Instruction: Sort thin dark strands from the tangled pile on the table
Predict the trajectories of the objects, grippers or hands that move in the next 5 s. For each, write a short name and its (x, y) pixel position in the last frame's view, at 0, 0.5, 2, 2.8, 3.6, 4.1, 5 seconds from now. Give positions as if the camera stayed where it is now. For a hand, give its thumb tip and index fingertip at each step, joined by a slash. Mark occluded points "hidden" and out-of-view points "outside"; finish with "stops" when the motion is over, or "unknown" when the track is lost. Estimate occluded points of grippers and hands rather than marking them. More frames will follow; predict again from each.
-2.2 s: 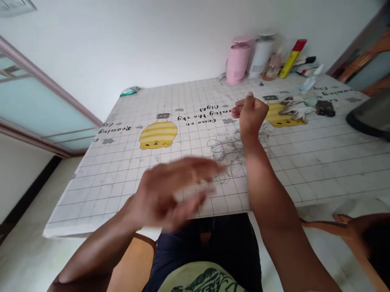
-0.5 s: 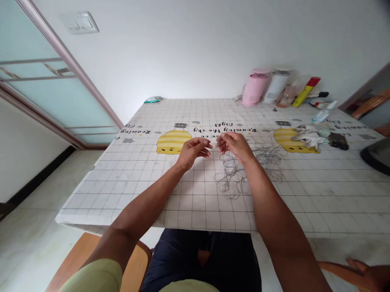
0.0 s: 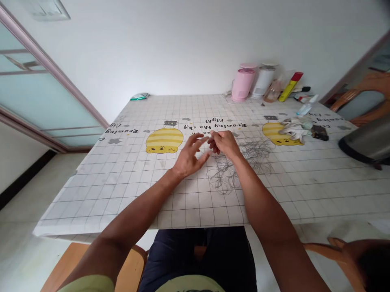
thin dark strand: (210, 139) (209, 142) (203, 142) (206, 143) (207, 141) (204, 138) (203, 140)
left hand: (212, 154)/(210, 139) (213, 158)/(213, 142) (200, 140)/(201, 144) (207, 147)/(206, 151) (202, 142)/(204, 145) (200, 137)/(203, 137) (205, 144)/(203, 143)
right hand: (208, 128)/(210, 143) (205, 130)/(208, 143) (221, 119)/(213, 133) (219, 121)/(216, 134) (222, 119)/(218, 131) (223, 118)/(217, 130) (220, 119)/(216, 131)

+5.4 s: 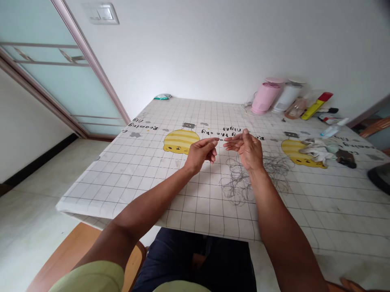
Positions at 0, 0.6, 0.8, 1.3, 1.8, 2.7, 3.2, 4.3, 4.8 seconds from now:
thin dark strand: (222, 140) (223, 145) (222, 145) (225, 152) (220, 156) (221, 146) (220, 147) (216, 145) (217, 148)
left hand: (219, 141)/(220, 140) (220, 143)/(221, 146) (220, 143)/(220, 146) (224, 153)/(222, 157) (219, 160)/(219, 164) (222, 148)/(222, 148) (221, 148)/(220, 150) (213, 148)/(217, 153) (215, 151)/(217, 159)
right hand: (245, 129)/(234, 139) (242, 130)/(234, 139) (226, 139)/(229, 137) (228, 147)/(225, 144) (226, 154)/(220, 150) (220, 146)/(221, 146) (219, 148)/(215, 147) (218, 142)/(220, 152) (218, 146)/(224, 155)

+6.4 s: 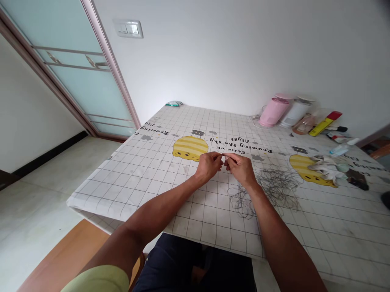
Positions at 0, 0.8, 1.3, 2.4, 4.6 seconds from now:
thin dark strand: (223, 155) (224, 156) (226, 156) (227, 152) (178, 126)
left hand: (221, 157)/(224, 162) (224, 156)/(225, 160) (226, 155)/(225, 158) (224, 150)/(225, 155) (218, 189)/(217, 190)
right hand: (226, 158)/(221, 157) (228, 158)/(221, 158) (228, 157)/(224, 158) (230, 154)/(226, 155) (178, 123)/(178, 127)

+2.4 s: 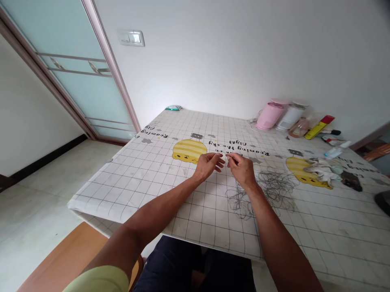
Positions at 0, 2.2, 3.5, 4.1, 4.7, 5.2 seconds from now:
thin dark strand: (225, 155) (178, 130) hidden hidden hidden hidden
thin dark strand: hidden hidden hidden (286, 160) (213, 150) (216, 157)
left hand: (222, 153)/(224, 158) (216, 191)/(216, 192) (214, 180)/(211, 185) (214, 172)/(212, 175) (213, 148)/(215, 150) (220, 159)/(216, 166)
right hand: (228, 157)/(224, 157) (177, 127)/(178, 130) unknown

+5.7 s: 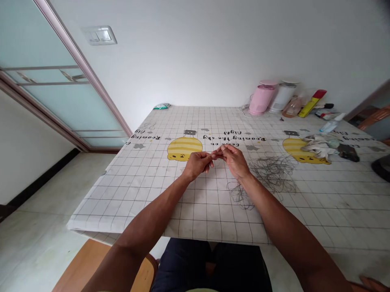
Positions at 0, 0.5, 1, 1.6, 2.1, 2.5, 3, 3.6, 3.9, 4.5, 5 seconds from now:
thin dark strand: (214, 155) (215, 158) (215, 157) (216, 158) (215, 165) (215, 168) (221, 149) (213, 153) (217, 154) stops
left hand: (217, 154)/(214, 162) (220, 159)/(214, 166) (217, 157)/(215, 163) (216, 157)/(216, 163) (217, 166)/(213, 172) (216, 171)/(211, 175) (201, 143)/(208, 152) (210, 149)/(214, 150) (214, 152)/(216, 151) stops
right hand: (222, 146)/(219, 152) (222, 147)/(219, 154) (225, 146)/(221, 153) (226, 146)/(223, 152) (224, 153)/(225, 162) (223, 156)/(222, 165) (227, 146)/(222, 148) (219, 150)/(217, 152) (220, 150)/(221, 152) (221, 151)/(220, 147) (220, 152)/(216, 148)

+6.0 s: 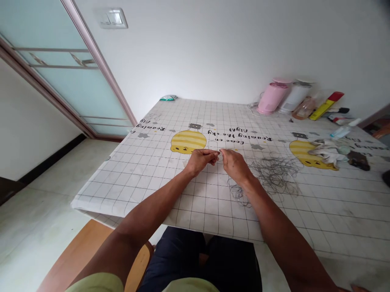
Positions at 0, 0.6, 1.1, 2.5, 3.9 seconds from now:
right hand: (224, 155)/(218, 156) (221, 153)/(217, 148) (223, 151)/(218, 149) (217, 151)/(218, 158) (221, 150)/(221, 156)

